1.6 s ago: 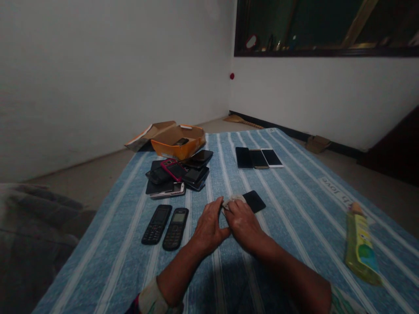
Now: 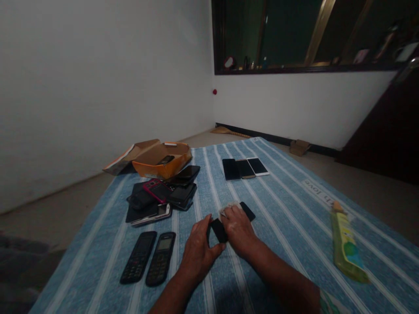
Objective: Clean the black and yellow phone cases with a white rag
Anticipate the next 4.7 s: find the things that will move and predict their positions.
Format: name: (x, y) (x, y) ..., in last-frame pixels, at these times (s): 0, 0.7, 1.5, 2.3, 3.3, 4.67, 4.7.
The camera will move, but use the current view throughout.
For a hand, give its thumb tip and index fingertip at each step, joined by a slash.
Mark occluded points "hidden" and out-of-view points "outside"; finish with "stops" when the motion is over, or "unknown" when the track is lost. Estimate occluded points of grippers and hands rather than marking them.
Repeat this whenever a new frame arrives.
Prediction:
white rag: (230, 209) (238, 204) (242, 202) (245, 202) (247, 210) (235, 207) (232, 207)
right hand: (223, 221)/(220, 220) (237, 210)/(233, 209) (243, 207)/(238, 210) (245, 208)/(240, 208) (250, 215)/(245, 213) (233, 213)/(230, 215) (230, 215)/(227, 217)

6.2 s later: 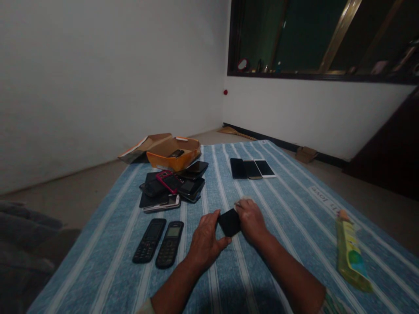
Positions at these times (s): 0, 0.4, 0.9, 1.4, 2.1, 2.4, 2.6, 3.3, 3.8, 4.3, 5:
white rag: (240, 205) (229, 211) (229, 213) (226, 212) (236, 221) (249, 217) (243, 222) (242, 225) (234, 220) (228, 221) (227, 226)
left hand: (224, 238)/(221, 212) (224, 237)/(222, 213) (222, 236)/(222, 212) (222, 235)/(221, 211) (225, 236)/(223, 212) (226, 238)/(223, 211) (226, 237)/(223, 211) (224, 237)/(222, 210) (224, 236)/(222, 210) (224, 237)/(224, 211) (232, 241)/(225, 211)
right hand: (238, 211)/(232, 210) (227, 221)/(221, 218) (222, 226)/(217, 222) (222, 224)/(216, 222) (227, 237)/(223, 235) (245, 229)/(238, 225) (241, 233)/(235, 228) (235, 239)/(229, 236) (227, 236)/(224, 236) (231, 229)/(224, 230) (231, 227)/(227, 231)

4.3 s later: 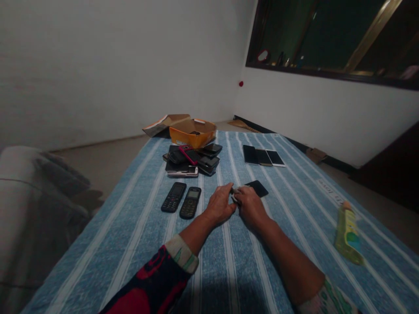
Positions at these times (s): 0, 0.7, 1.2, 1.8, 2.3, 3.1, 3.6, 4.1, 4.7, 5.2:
white rag: (237, 193) (236, 197) (236, 194) (236, 193) (235, 194) (235, 193) (234, 196) (234, 191) (236, 188) (249, 182)
right hand: (239, 199)/(232, 200) (239, 198)/(235, 201) (239, 197)/(236, 201) (238, 196)/(234, 200) (237, 196)/(233, 199) (236, 195)/(230, 195) (237, 198)/(232, 199) (235, 191)/(230, 193) (237, 189)/(232, 190) (252, 186)/(245, 186)

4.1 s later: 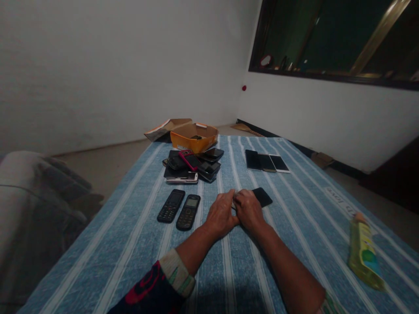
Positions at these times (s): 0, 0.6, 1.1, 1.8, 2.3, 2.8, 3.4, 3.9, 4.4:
white rag: (236, 200) (238, 196) (252, 190) (238, 191) (238, 191) (246, 189) (239, 190) (241, 192) (253, 181)
left hand: (238, 216)/(238, 192) (239, 213)/(238, 189) (241, 215)/(237, 189) (239, 213)/(237, 189) (239, 214)/(236, 189) (238, 215)/(234, 189) (239, 214)/(237, 190) (237, 213)/(236, 187) (240, 208)/(244, 186)
right hand: (237, 200)/(232, 202) (239, 197)/(234, 199) (255, 194)/(247, 193) (243, 196)/(236, 197) (245, 197)/(237, 198) (248, 194)/(242, 196) (243, 196)/(237, 196) (246, 196)/(238, 196) (255, 191)/(247, 191)

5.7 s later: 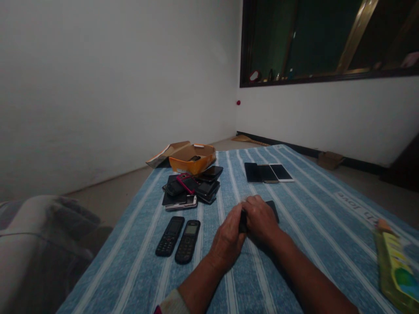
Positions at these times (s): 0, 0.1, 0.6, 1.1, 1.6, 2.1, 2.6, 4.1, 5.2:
white rag: hidden hidden (265, 198) (262, 197) (254, 199) (244, 201) (241, 201) (259, 199) (261, 197)
right hand: (246, 209)/(243, 212) (251, 207)/(248, 211) (270, 201)/(263, 203) (263, 204)/(258, 205) (248, 209)/(245, 211) (241, 210)/(238, 214) (236, 214)/(232, 214) (266, 205)/(254, 204) (267, 205)/(254, 203)

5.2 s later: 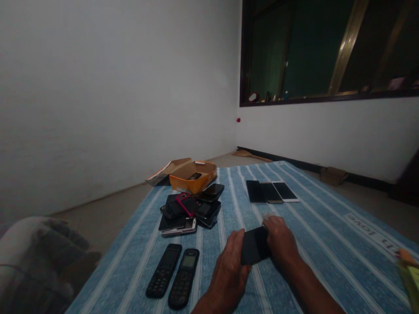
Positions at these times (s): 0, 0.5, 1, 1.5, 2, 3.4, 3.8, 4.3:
white rag: (268, 220) (256, 219) (270, 221) (270, 226) (268, 219) (255, 227) (248, 234) (251, 230)
right hand: (274, 230)/(260, 227) (255, 233)/(245, 231) (275, 224)/(264, 218) (278, 232)/(267, 226) (275, 229)/(265, 218) (252, 243)/(242, 235) (249, 255)/(235, 244) (248, 250)/(237, 239)

